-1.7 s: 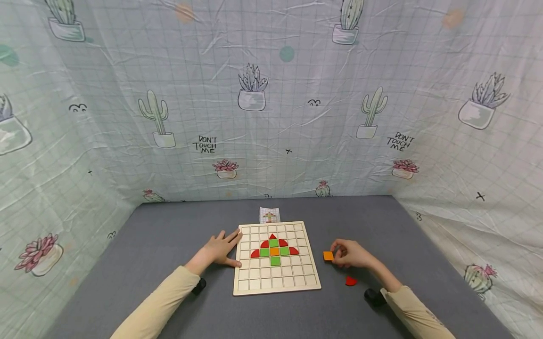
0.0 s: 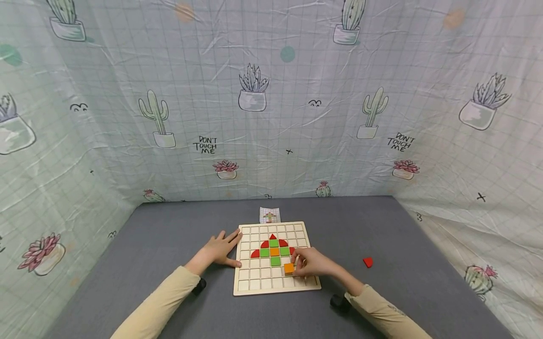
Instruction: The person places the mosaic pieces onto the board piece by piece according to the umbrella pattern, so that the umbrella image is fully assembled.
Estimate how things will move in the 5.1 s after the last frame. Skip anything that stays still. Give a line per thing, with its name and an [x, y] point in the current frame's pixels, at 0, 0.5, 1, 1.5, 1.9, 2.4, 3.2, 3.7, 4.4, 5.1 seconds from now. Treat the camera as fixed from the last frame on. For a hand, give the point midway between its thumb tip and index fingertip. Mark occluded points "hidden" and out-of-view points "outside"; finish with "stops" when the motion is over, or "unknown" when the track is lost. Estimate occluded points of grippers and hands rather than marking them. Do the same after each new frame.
orange square mosaic tile: [289, 268] [280, 270] stops
right hand: [292, 272] [284, 273] [280, 274] [280, 274] [280, 274] [282, 272] [310, 265] [331, 266] [363, 261] [368, 263]

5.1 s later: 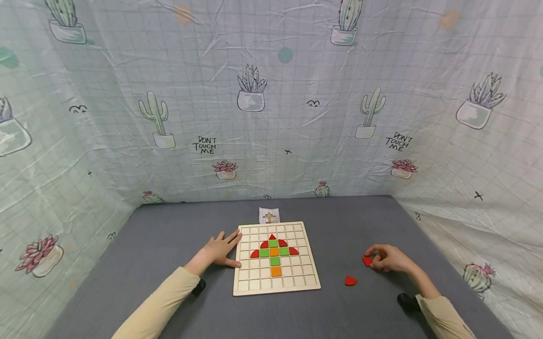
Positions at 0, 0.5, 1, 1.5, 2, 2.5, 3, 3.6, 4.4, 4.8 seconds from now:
red quarter-circle mosaic tile: [367, 261] [366, 261] [366, 261] [364, 260] [356, 259] [346, 260] [332, 262] [316, 267] [298, 275] [288, 279]
right hand: [367, 263] [366, 265] [364, 265] [362, 264] [354, 262] [343, 264] [330, 266] [313, 270] [295, 279] [284, 283]

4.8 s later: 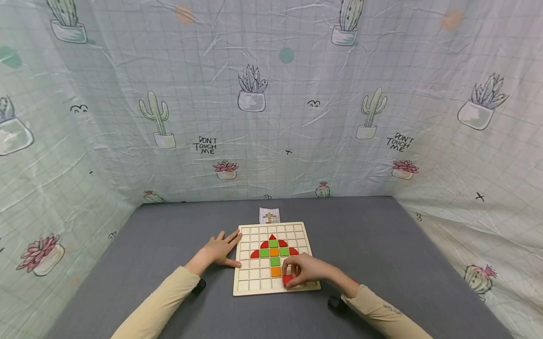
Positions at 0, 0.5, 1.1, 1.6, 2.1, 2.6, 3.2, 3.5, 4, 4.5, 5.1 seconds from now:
red quarter-circle mosaic tile: [288, 280] [280, 282] stops
right hand: [284, 284] [277, 286] [275, 286] [277, 285] [276, 284] [281, 280] [294, 272] [308, 270] [333, 271] [349, 279] [348, 280]

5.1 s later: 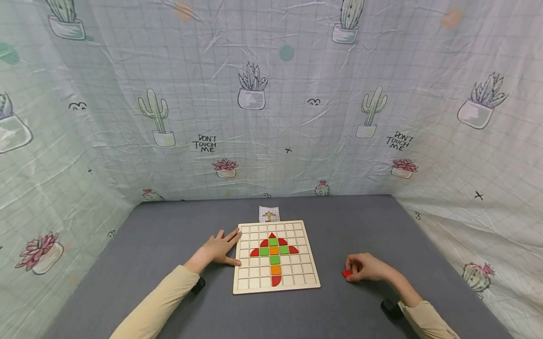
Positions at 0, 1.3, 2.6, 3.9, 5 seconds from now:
red quarter-circle mosaic tile: [347, 274] [347, 273] [331, 268] [286, 271] [266, 280]
right hand: [348, 278] [349, 279] [333, 273] [288, 275] [268, 285]

